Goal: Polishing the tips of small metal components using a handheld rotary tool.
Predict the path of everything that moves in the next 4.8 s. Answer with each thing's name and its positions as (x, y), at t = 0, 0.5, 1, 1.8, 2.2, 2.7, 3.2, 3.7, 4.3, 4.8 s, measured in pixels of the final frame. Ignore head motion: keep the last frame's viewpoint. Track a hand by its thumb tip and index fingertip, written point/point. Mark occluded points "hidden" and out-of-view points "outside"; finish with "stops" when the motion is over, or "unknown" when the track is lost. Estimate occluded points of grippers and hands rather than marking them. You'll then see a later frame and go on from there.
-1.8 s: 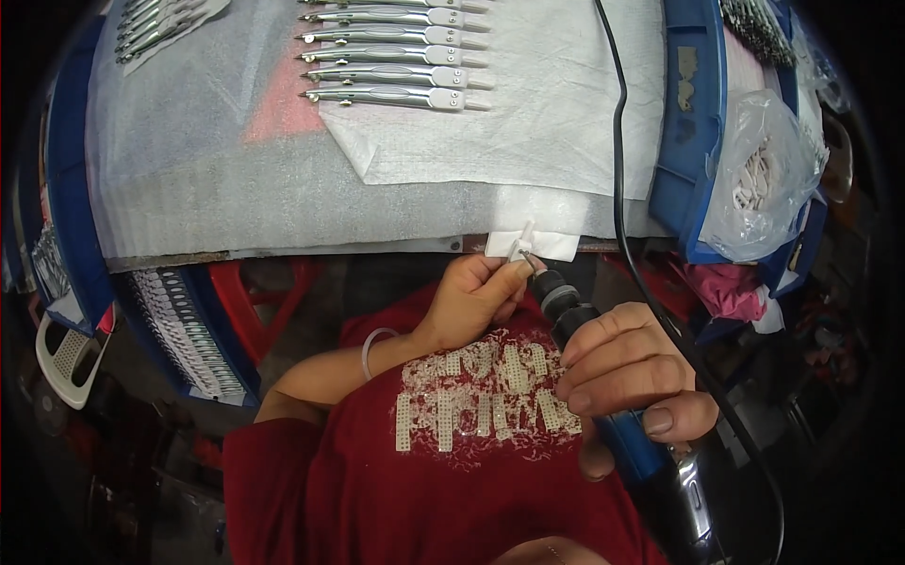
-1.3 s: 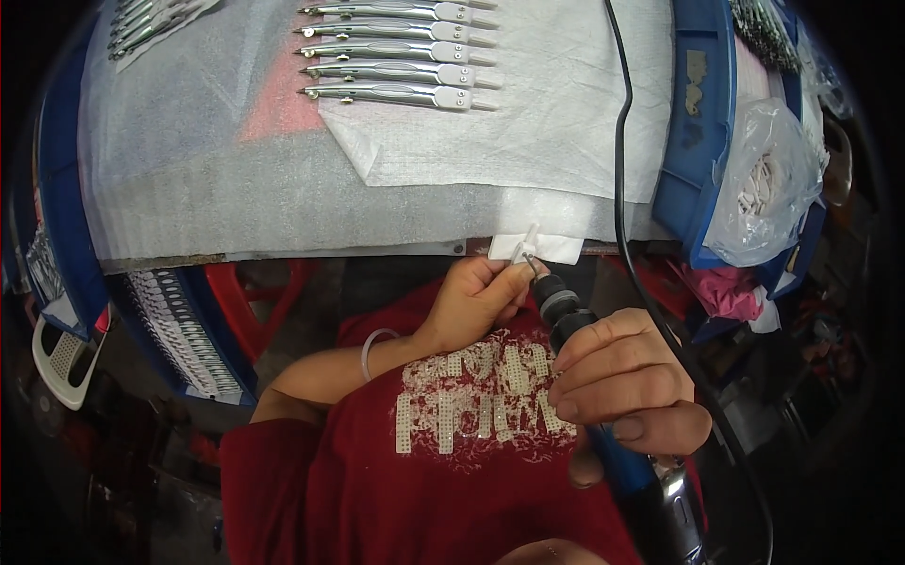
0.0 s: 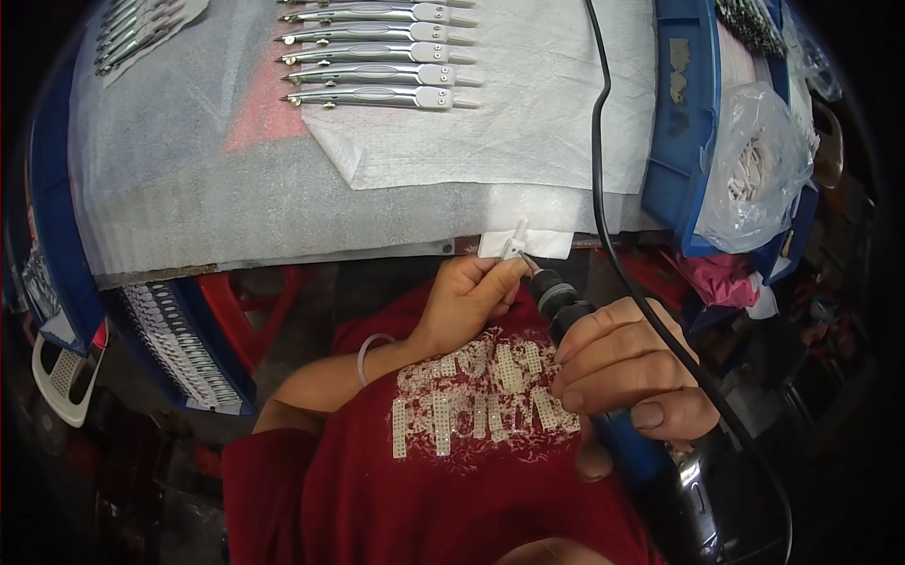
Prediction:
blue and black corded rotary tool: (629, 435) (623, 431) (622, 429) (607, 435) (638, 436) (628, 428) (668, 427) (719, 388) (694, 359) (692, 372)
metal drawing compass with white head: (508, 264) (510, 266) (508, 267) (510, 265) (508, 264) (507, 264) (507, 264) (509, 305) hidden hidden
left hand: (519, 262)/(533, 278) (520, 264)/(535, 278) (519, 264)/(520, 295) (518, 261)/(516, 297) (520, 259)/(527, 287) (517, 262)/(529, 280) (523, 261)/(528, 288) (520, 299)/(541, 293) unknown
right hand: (589, 443)/(632, 413) (555, 471)/(630, 410) (560, 466)/(632, 405) (541, 473)/(610, 416) (570, 469)/(653, 408) (568, 466)/(642, 406) (619, 464)/(705, 381) (681, 390)/(730, 301) (642, 359)/(687, 283) (618, 364)/(682, 288)

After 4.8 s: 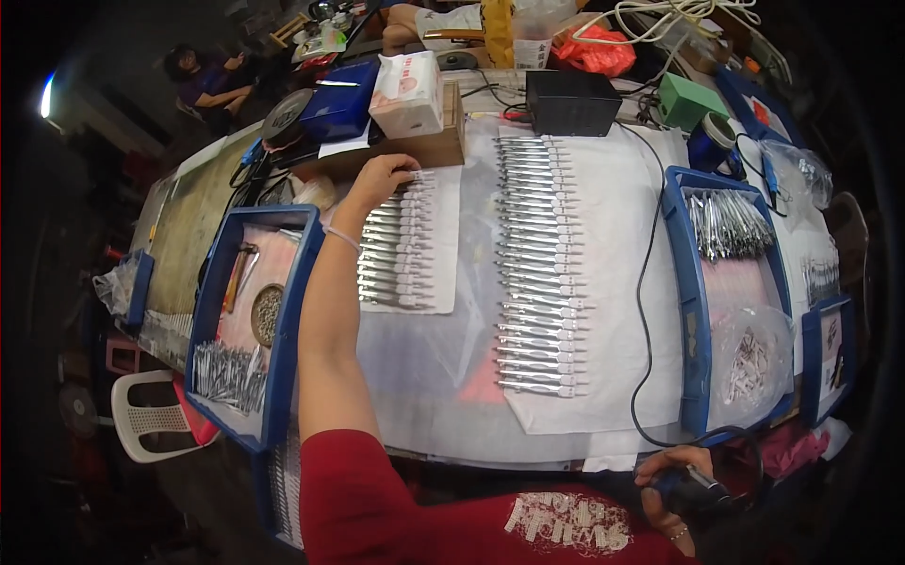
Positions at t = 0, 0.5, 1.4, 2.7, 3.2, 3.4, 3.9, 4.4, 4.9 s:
blue and black corded rotary tool: (689, 490) (683, 484) (701, 535) (714, 506) (653, 488) (642, 483) (679, 488) (659, 520) (646, 516)
metal drawing compass with white head: (542, 388) (542, 388) (539, 384) (580, 468) (593, 486) (594, 481) (594, 477) stops
left hand: (410, 176)/(415, 169) (408, 173)/(416, 167) (556, 393)/(566, 381) (575, 474)/(586, 448) (595, 473)/(609, 484) (589, 461)/(610, 480) (595, 462)/(608, 478) (603, 471)/(614, 480) (602, 473)/(613, 481)
right hand: (644, 495)/(674, 452) (639, 487)/(665, 449) (650, 532)/(687, 498) (664, 505)/(697, 469) (617, 498)/(638, 466) (611, 496)/(626, 471) (625, 501)/(639, 461) (639, 559)/(673, 505) (618, 549)/(650, 508)

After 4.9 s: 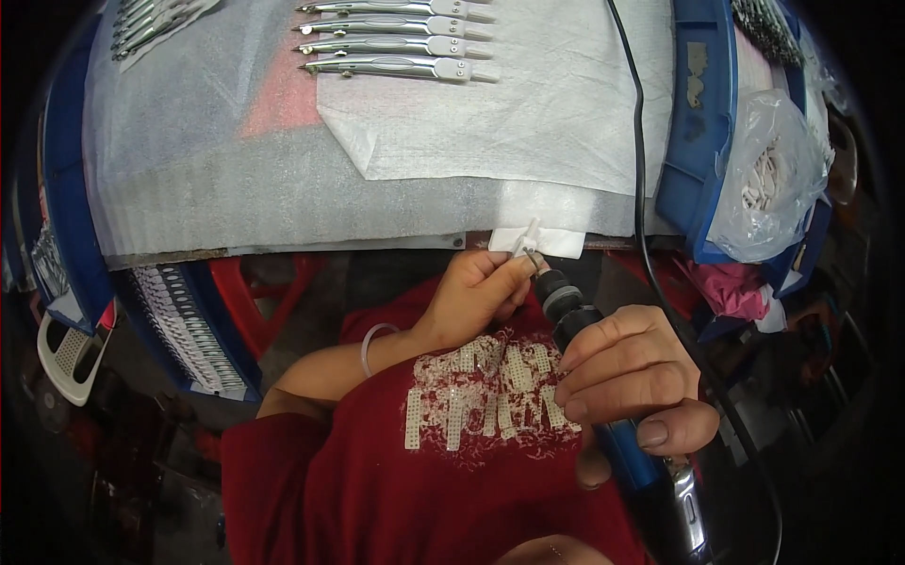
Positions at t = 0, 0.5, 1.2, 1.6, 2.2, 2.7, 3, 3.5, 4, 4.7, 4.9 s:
blue and black corded rotary tool: (626, 431) (599, 436) (640, 439) (630, 433) (617, 430) (627, 433) (629, 438) (609, 443) (635, 435) (673, 419) (730, 343)
left hand: (527, 260)/(545, 275) (524, 264)/(541, 282) (530, 262)/(540, 285) (528, 263)/(538, 284) (529, 266)/(540, 285) (530, 262)/(535, 287) (529, 260)/(534, 288) (526, 268)/(541, 278) (531, 261)/(531, 291) (528, 255)/(533, 286) (515, 234)/(548, 271)
right hand: (565, 478)/(642, 432) (531, 481)/(607, 424) (571, 485)/(663, 421) (566, 484)/(649, 419) (543, 472)/(625, 413) (591, 428)/(623, 408) (560, 484)/(653, 420) (542, 473)/(616, 416) (559, 473)/(654, 413) (612, 457)/(702, 372) (682, 347)/(717, 243)

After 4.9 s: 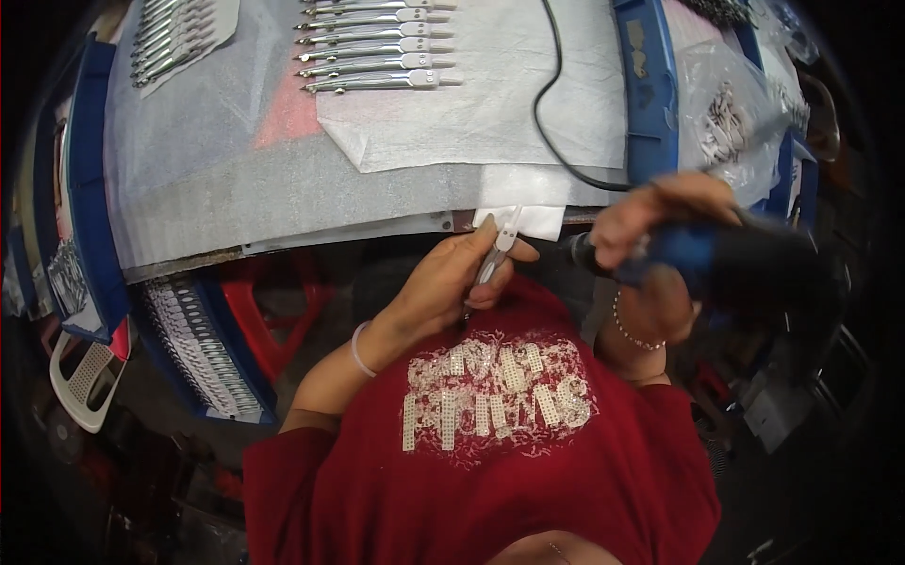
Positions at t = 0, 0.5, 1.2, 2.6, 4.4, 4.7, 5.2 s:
blue and black corded rotary tool: (700, 258) (618, 167) (721, 261) (749, 289) (710, 314) (736, 366) (720, 353)
metal drawing compass with white head: (492, 261) (510, 262) (124, 31) hidden hidden hidden hidden
left hand: (492, 223)/(530, 256) (510, 219)/(534, 270) (136, 25)/(143, 6) (361, 202)/(382, 179) (469, 247)/(494, 221) stops
right hand: (645, 267)/(661, 170) (607, 174)/(563, 151) (685, 298)/(665, 216) (720, 253)/(744, 213) (659, 291)/(696, 241) (693, 363)/(739, 281) (641, 335)/(703, 269)

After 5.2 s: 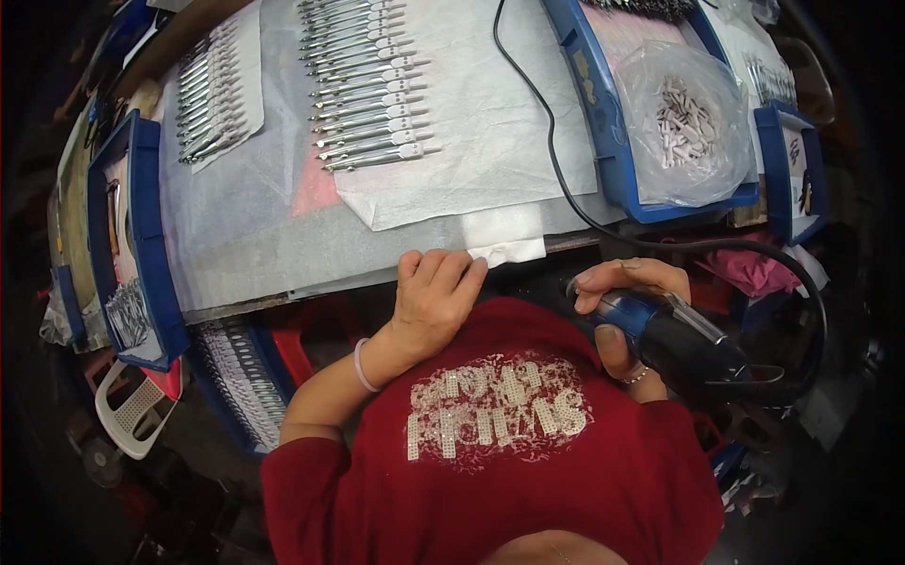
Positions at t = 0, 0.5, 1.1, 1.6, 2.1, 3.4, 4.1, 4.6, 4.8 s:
blue and black corded rotary tool: (667, 336) (685, 331) (679, 354) (666, 356) (644, 334) (573, 249) (593, 338) (553, 349) (547, 347)
metal drawing compass with white head: (382, 155) (382, 155) (379, 154) (382, 172) (482, 305) (492, 287) (496, 278) stops
left hand: (470, 284)/(480, 263) (474, 281)/(477, 266) (398, 169)/(400, 150) (395, 185)/(388, 168) (492, 297)/(511, 294) (490, 264)/(514, 286) (505, 273)/(524, 286) stops
right hand: (590, 331)/(629, 264) (623, 329)/(663, 262) (611, 352)/(660, 275) (590, 351)/(635, 284) (569, 328)/(589, 266) (518, 275)/(528, 233) (569, 403)/(608, 292) (531, 382)/(549, 328) (521, 403)/(549, 326)

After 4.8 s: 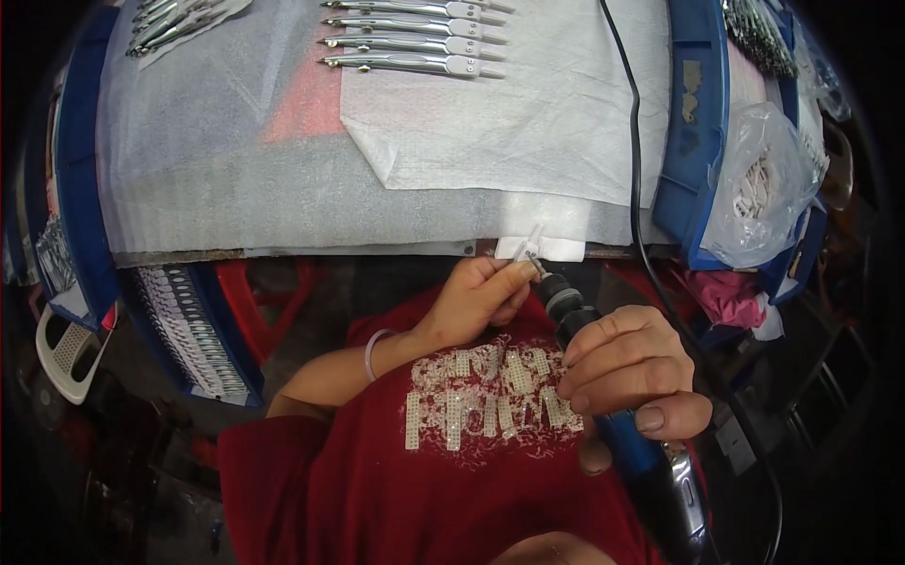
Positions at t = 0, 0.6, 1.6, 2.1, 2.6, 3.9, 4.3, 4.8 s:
left hand: (528, 263)/(538, 286) (530, 265)/(526, 300) (530, 264)/(536, 293) (529, 267)/(543, 285) (530, 268)/(533, 300) (530, 264)/(531, 298) (532, 266)/(543, 286) (529, 266)/(532, 295)
right hand: (575, 469)/(644, 418) (545, 448)/(612, 421) (563, 467)/(636, 408) (564, 465)/(636, 406) (562, 430)/(609, 403) (553, 447)/(604, 405) (567, 467)/(642, 406) (571, 452)/(635, 393)

